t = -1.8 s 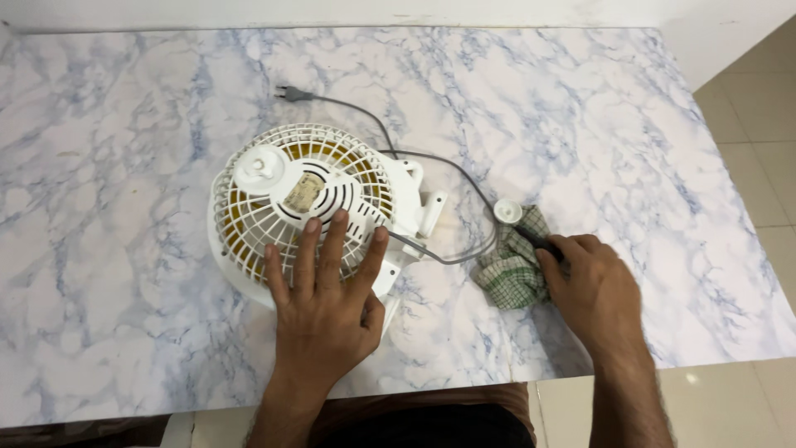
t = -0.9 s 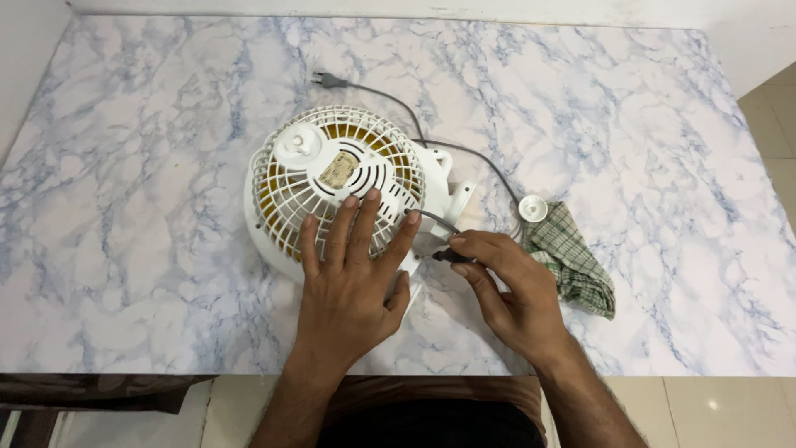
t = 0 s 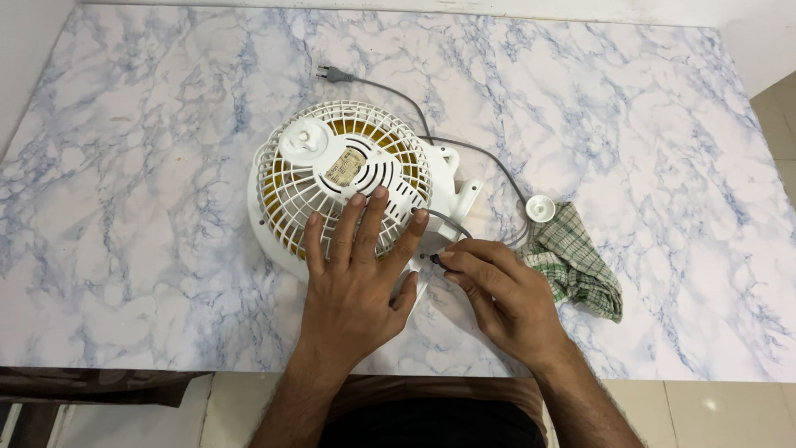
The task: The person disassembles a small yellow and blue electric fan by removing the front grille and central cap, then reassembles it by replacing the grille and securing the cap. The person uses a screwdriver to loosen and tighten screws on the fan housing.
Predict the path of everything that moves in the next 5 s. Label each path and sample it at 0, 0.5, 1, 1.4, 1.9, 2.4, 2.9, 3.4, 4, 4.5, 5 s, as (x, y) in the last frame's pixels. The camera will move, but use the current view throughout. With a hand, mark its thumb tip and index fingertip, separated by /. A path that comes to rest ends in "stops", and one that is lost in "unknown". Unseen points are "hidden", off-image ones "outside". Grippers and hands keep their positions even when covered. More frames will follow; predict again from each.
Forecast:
black-handled screwdriver: (443, 261) (443, 266) (448, 273) (453, 273) (458, 269) (452, 271) hidden hidden hidden hidden hidden
right hand: (454, 281)/(445, 257) (456, 291)/(446, 271) (467, 297)/(453, 282) (473, 296)/(462, 279) (474, 289)/(469, 269) (467, 290)/(459, 261) (434, 263)/(437, 237) (427, 271)/(427, 242) (419, 262)/(453, 264) (410, 276)/(456, 266) (462, 286)/(437, 248)

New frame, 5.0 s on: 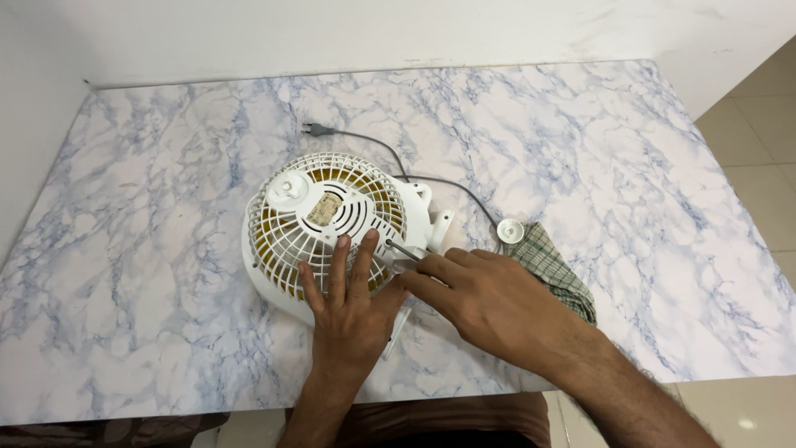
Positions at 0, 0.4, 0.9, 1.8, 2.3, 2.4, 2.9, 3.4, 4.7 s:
right hand: (435, 304)/(411, 272) (436, 302)/(413, 268) (417, 292)/(426, 276) (424, 288)/(411, 266) (423, 292)/(427, 283) (427, 292)/(417, 268) (438, 286)/(423, 264) (442, 290)/(409, 265) (435, 293)/(429, 268)

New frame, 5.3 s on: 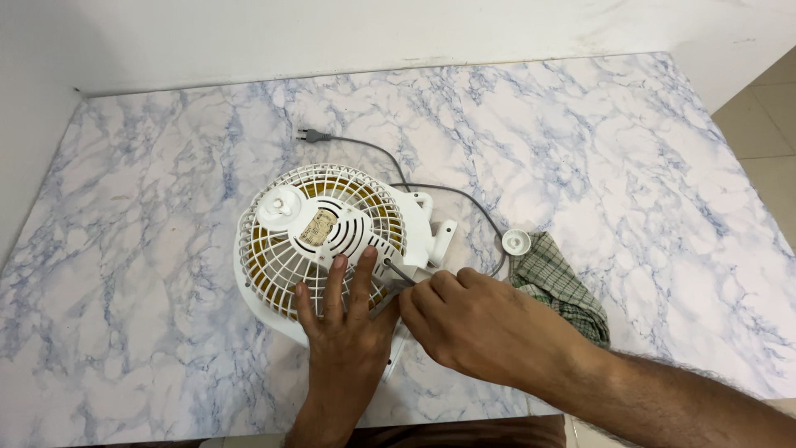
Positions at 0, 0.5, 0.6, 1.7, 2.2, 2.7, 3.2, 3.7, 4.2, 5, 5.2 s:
black-handled screwdriver: (417, 304) (416, 304) (420, 305) (422, 293) (418, 293) (415, 292) (413, 291) hidden hidden (411, 320) (489, 296)
right hand: (439, 316)/(430, 294) (420, 323)/(463, 309) (420, 325)/(464, 307) (461, 325)/(416, 293) (454, 321)/(413, 290) (449, 322)/(412, 289) (446, 322)/(412, 289) (439, 313)/(425, 289) (429, 311)/(431, 295) (411, 335)/(452, 317) (495, 299)/(511, 291)

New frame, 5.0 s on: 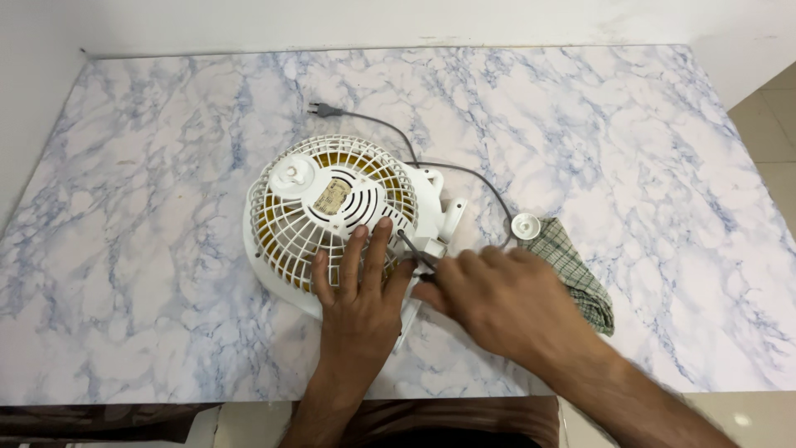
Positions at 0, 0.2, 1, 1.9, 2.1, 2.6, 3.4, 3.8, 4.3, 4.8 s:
small yellow, blue and white electric fan: (340, 228) (340, 228) (340, 228) (343, 233) (342, 234) (343, 241) (363, 204) (370, 194) (371, 188) (381, 186)
black-handled screwdriver: (432, 279) (512, 259) (574, 252) stops
round white plastic cap: (525, 227) (525, 227) (525, 227) (448, 326) (425, 350) (404, 376) (550, 354) (542, 270) (517, 225) (484, 239)
left hand: (399, 282)/(407, 262) (398, 273)/(400, 258) (344, 292)/(303, 264) (271, 276)/(272, 253) (276, 281)/(267, 262) (306, 298)/(254, 266) (293, 247)/(280, 210) (311, 255)/(279, 219) (316, 259)/(271, 231) (339, 268)/(284, 242)
right hand: (424, 300)/(464, 286) (510, 268)/(526, 262) (569, 256)/(583, 250) (437, 333)/(446, 314) (390, 357)/(430, 330) (407, 355)/(417, 351) (481, 316)/(537, 321) (493, 255)/(525, 262) (479, 219)/(489, 211) (463, 250)/(485, 218)

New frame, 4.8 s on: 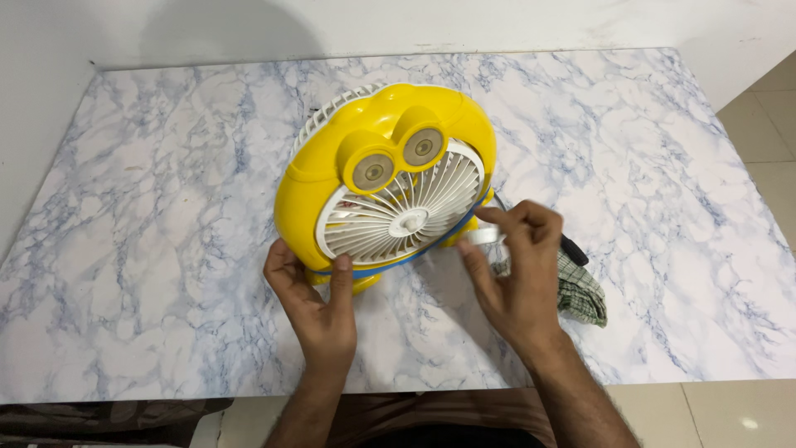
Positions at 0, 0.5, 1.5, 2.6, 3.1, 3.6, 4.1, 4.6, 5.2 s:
small yellow, blue and white electric fan: (386, 184) (404, 184) stops
round white plastic cap: (485, 234) (438, 229) (484, 338) (429, 233) (433, 226) stops
left hand: (347, 261)/(295, 237) (372, 268)/(310, 243) (478, 345)/(477, 328) (361, 240)/(306, 194) (359, 240)/(308, 197) stops
right hand: (465, 243)/(486, 211) (435, 257)/(433, 231) (490, 270)/(484, 261) (429, 250)/(431, 217) (423, 244)/(442, 212) (424, 248)/(450, 214) (416, 231)/(458, 233) (423, 252)/(458, 214) (443, 256)/(438, 222)

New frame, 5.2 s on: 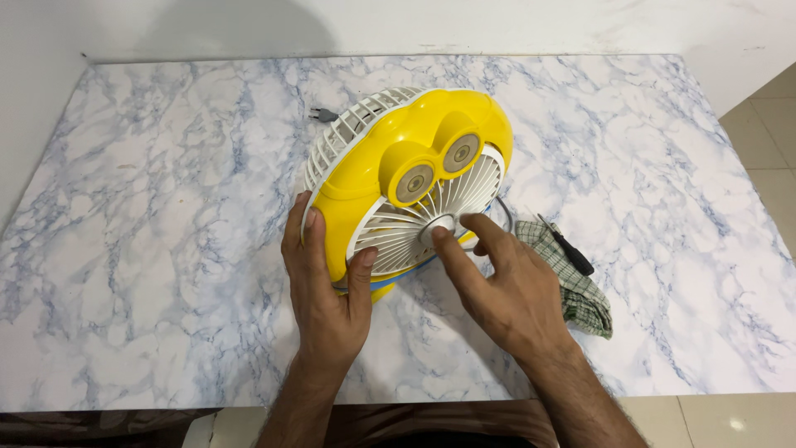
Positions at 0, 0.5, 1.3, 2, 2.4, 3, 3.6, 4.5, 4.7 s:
right hand: (448, 264)/(446, 231) (439, 256)/(448, 225) (457, 255)/(437, 230) (415, 245)/(467, 242) (488, 227)/(481, 211) (431, 237)/(456, 242) (476, 245)/(453, 224) (459, 255)/(444, 226) (435, 253)/(460, 221)

